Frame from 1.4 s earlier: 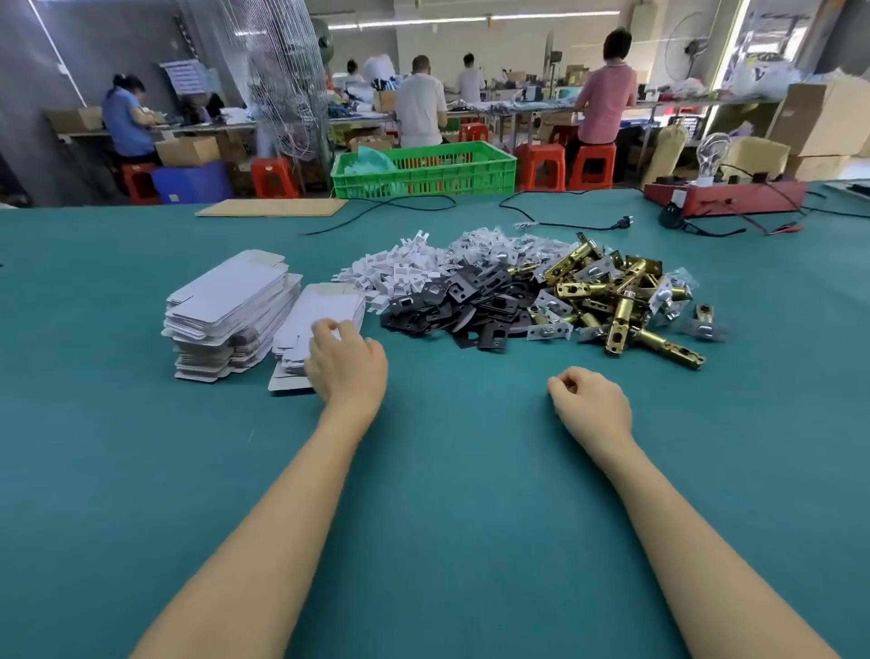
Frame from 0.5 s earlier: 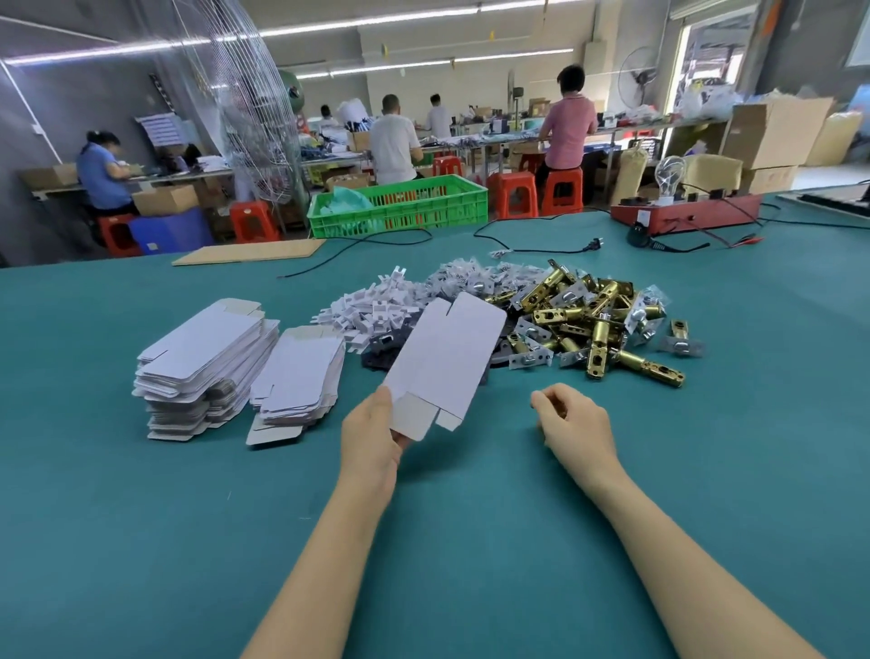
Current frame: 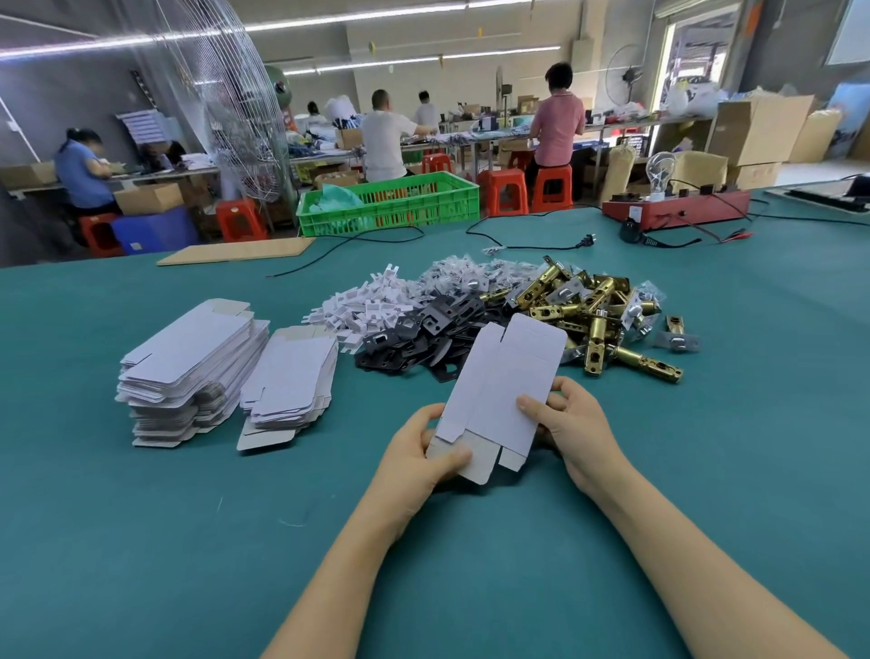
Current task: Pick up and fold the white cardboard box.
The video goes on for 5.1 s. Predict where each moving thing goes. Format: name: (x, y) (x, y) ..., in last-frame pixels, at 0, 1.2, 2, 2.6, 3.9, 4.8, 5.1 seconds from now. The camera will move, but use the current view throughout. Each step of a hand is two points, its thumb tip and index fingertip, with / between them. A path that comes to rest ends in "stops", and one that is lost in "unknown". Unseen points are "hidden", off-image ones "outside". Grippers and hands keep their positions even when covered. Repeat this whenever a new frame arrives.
white cardboard box: (499, 391) (491, 371) (507, 368) (446, 391) (475, 380) (484, 391) (492, 387)
left hand: (469, 453)/(463, 411) (468, 415)/(479, 389) (475, 427)/(475, 378) (462, 396)/(478, 387) (491, 423)/(446, 373) (469, 396)/(451, 354) (481, 408)/(451, 347)
right hand: (517, 400)/(526, 387) (476, 415)/(504, 364) (498, 414)/(518, 359) (473, 438)/(464, 369) (463, 411)/(478, 380) (496, 375)/(501, 362) (505, 379)/(522, 337)

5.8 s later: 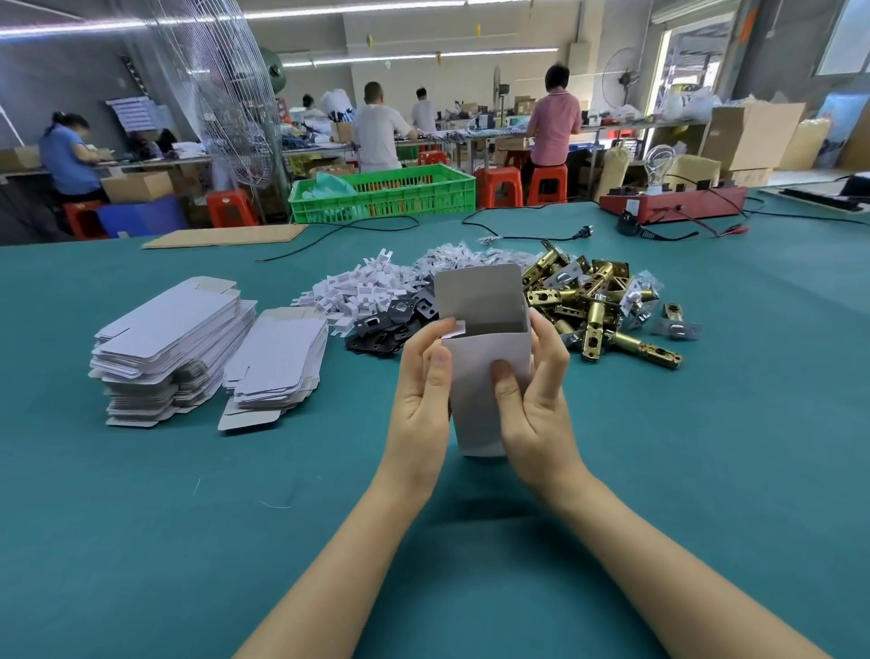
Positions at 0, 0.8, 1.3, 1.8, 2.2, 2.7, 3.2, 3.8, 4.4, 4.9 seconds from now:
white cardboard box: (485, 364) (499, 377) (478, 377) (481, 382) (479, 382) (479, 384) (480, 387) (482, 389) (484, 391) (489, 386)
left hand: (444, 343)/(467, 321) (477, 323)/(483, 331) (440, 309)/(456, 296) (465, 299)/(466, 300) (454, 301)/(463, 299) (461, 300)/(471, 289) (467, 310)/(475, 299) (477, 308)/(480, 310) (485, 314)/(483, 320) (495, 326)/(486, 285)
right hand: (498, 361)/(522, 307) (537, 331)/(537, 322) (503, 300)/(490, 296) (506, 296)/(491, 313) (506, 303)/(500, 292) (504, 307)/(498, 297) (511, 317)/(503, 307) (514, 315)/(505, 314) (515, 320)/(517, 314) (526, 318)/(532, 305)

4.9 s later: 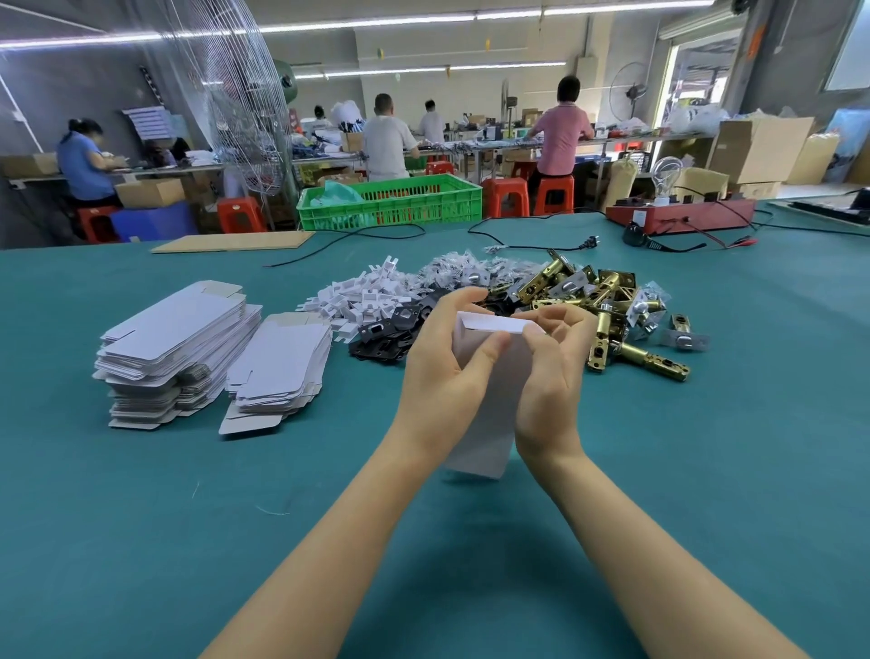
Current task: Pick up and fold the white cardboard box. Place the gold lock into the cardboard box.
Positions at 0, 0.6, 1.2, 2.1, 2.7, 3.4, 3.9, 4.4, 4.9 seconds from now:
white cardboard box: (492, 394) (485, 369) (464, 370) (447, 382) (455, 379) (456, 379) (456, 377) (460, 380) (470, 380)
gold lock latch: (601, 340) (601, 340) (601, 340) (601, 340) (601, 340) (606, 329) (623, 292) (492, 282) (490, 316)
left hand: (499, 333)/(491, 292) (480, 394)/(491, 339) (449, 376)/(446, 352) (469, 403)/(455, 371) (474, 404)/(458, 373) (473, 407)/(461, 377) (473, 405)/(461, 378) (476, 405)/(465, 379) (485, 406)/(471, 390)
right hand: (530, 326)/(536, 314) (509, 338)/(497, 352) (466, 364)/(474, 346) (462, 366)/(449, 355) (631, 346)/(630, 343) (604, 353)/(623, 354) (652, 266)/(647, 280) (524, 239)/(524, 258) (501, 257)/(521, 251)

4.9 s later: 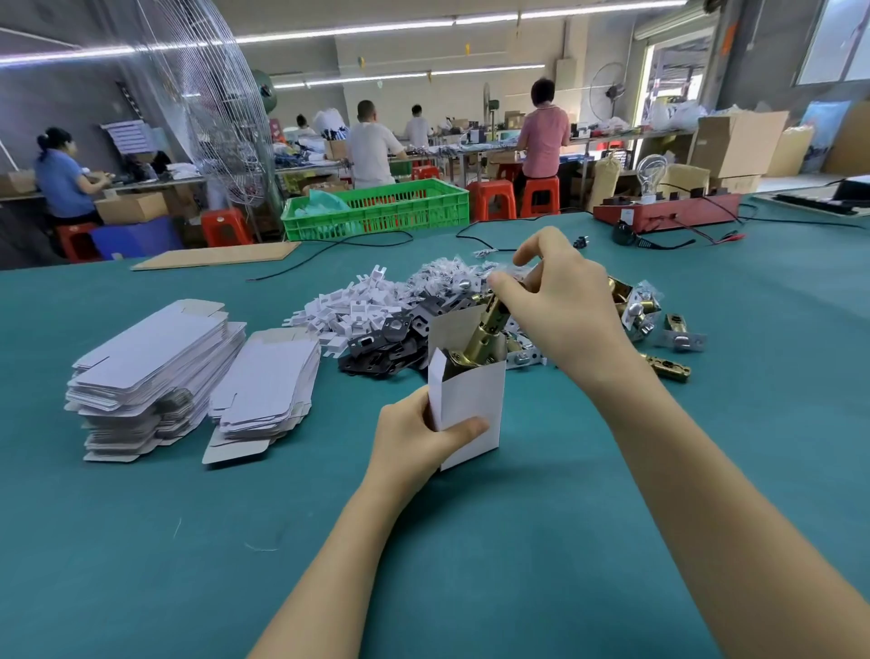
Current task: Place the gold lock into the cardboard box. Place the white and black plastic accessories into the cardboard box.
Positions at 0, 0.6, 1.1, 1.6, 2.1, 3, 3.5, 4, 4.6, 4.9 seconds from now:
white cardboard box: (466, 394) (471, 396) (466, 397) (438, 384) (371, 360) (335, 365) (331, 368) (343, 368) (389, 369) (395, 373)
white plastic clip: hidden hidden hidden hidden hidden hidden hidden hidden (474, 320) (510, 356)
handful of white plastic clips: hidden hidden hidden hidden (369, 292) (357, 295) (356, 298) (399, 337) (379, 351) (379, 351)
left hand: (483, 422)/(468, 404) (485, 415)/(473, 403) (483, 413)/(472, 402) (452, 400)/(442, 392) (382, 378)/(366, 407) (355, 377)/(339, 406) (351, 376)/(343, 395) (359, 375)/(348, 391) (412, 383)/(398, 371) (420, 389)/(402, 372)
right hand: (493, 267)/(513, 259) (471, 336)/(480, 330) (475, 335)/(490, 340) (525, 313)/(533, 324) (469, 348)/(467, 350) (359, 328)/(352, 309) (336, 341)/(329, 314) (367, 365)/(358, 348) (470, 330)/(468, 332) (515, 368)/(501, 338)

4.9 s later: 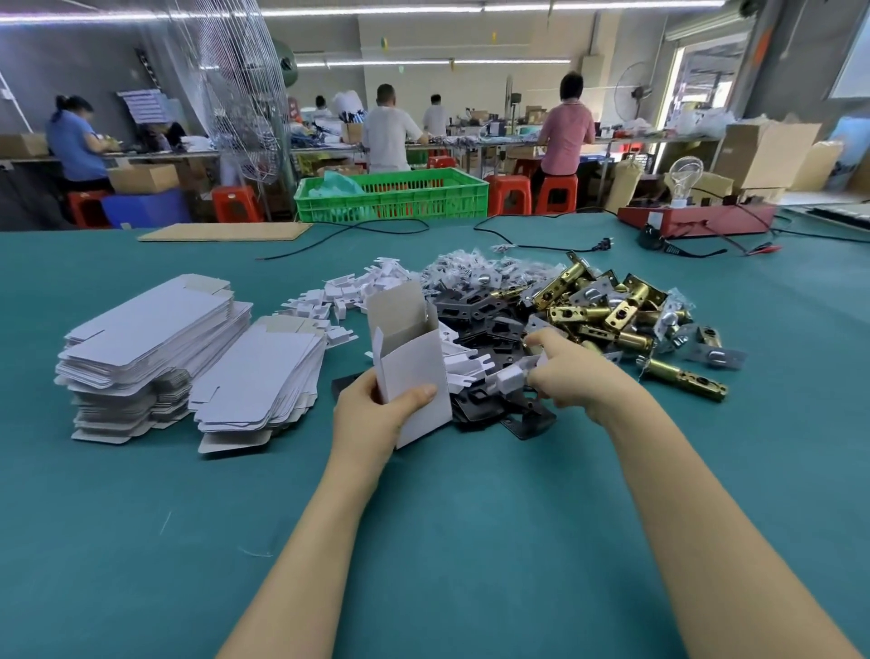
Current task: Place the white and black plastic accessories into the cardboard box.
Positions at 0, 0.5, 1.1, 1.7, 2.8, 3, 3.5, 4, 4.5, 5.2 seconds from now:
white cardboard box: (411, 370) (444, 378) (454, 380) (455, 376) (440, 376) (416, 370) (426, 372) (440, 375) stops
white plastic clip: (533, 360) (546, 312) (513, 317) (494, 345) hidden hidden hidden hidden hidden hidden
white plastic clip: (507, 379) (507, 379) (507, 379) (507, 379) (507, 379) (507, 379) (507, 379) (534, 331) (539, 400) (539, 400)
black plastic plate: hidden hidden hidden hidden hidden hidden (522, 391) (556, 363) (566, 306) (564, 301)
left hand: (436, 389)/(417, 369) (467, 413)/(454, 368) (475, 415)/(462, 378) (476, 415)/(467, 381) (465, 406)/(454, 380) (448, 390)/(426, 369) (454, 398)/(436, 373) (462, 403)/(447, 379) (472, 405)/(459, 374) (469, 407)/(457, 379)
right hand: (539, 373)/(524, 340) (537, 297)/(517, 291) (520, 299)/(519, 283) (525, 342)/(511, 338) (541, 338)/(540, 341) (537, 372)/(542, 374) (499, 405)/(516, 352) (528, 342)/(545, 313) (582, 280)/(546, 293) (570, 316)/(565, 294)

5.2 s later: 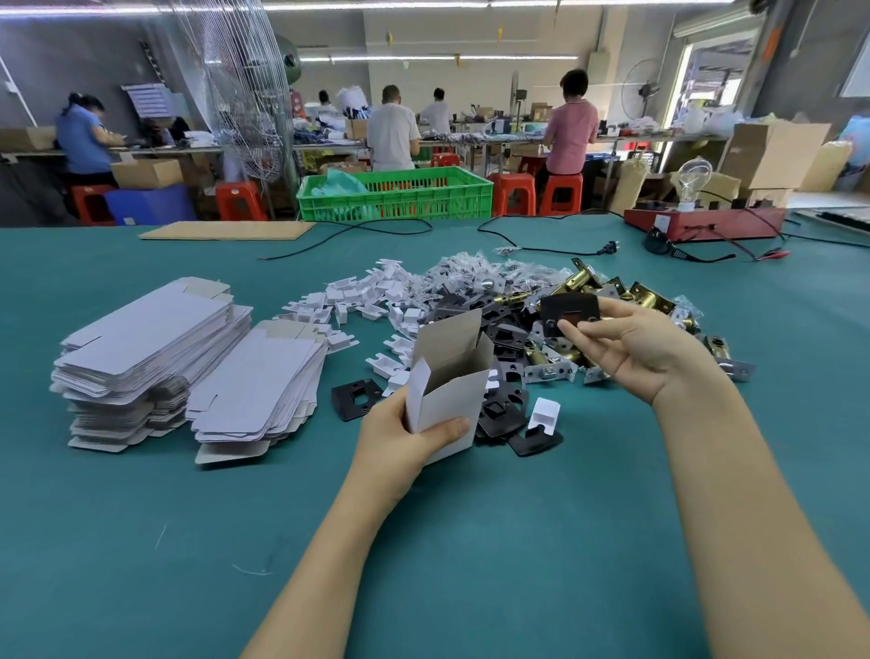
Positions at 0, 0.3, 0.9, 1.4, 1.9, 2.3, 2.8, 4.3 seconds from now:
white cardboard box: (447, 389) (452, 390) (444, 391) (440, 393) (441, 394) (440, 393) (440, 393) (424, 386)
black plastic plate: (570, 312) (555, 312) (501, 314) (479, 333) (468, 315) (476, 314) (477, 303) hidden
left hand: (471, 421)/(460, 394) (471, 428)/(463, 395) (469, 422)/(458, 391) (466, 423)/(455, 394) (468, 420)/(459, 385) (466, 420)/(457, 383) (468, 419)/(459, 384) (451, 405)/(434, 387)
right hand: (576, 328)/(571, 305) (559, 289)/(568, 296) (527, 309)/(523, 300) (476, 311)/(481, 312) (477, 293)/(481, 298) (481, 305)/(487, 291) (486, 302)/(483, 284) (577, 324)/(578, 326)

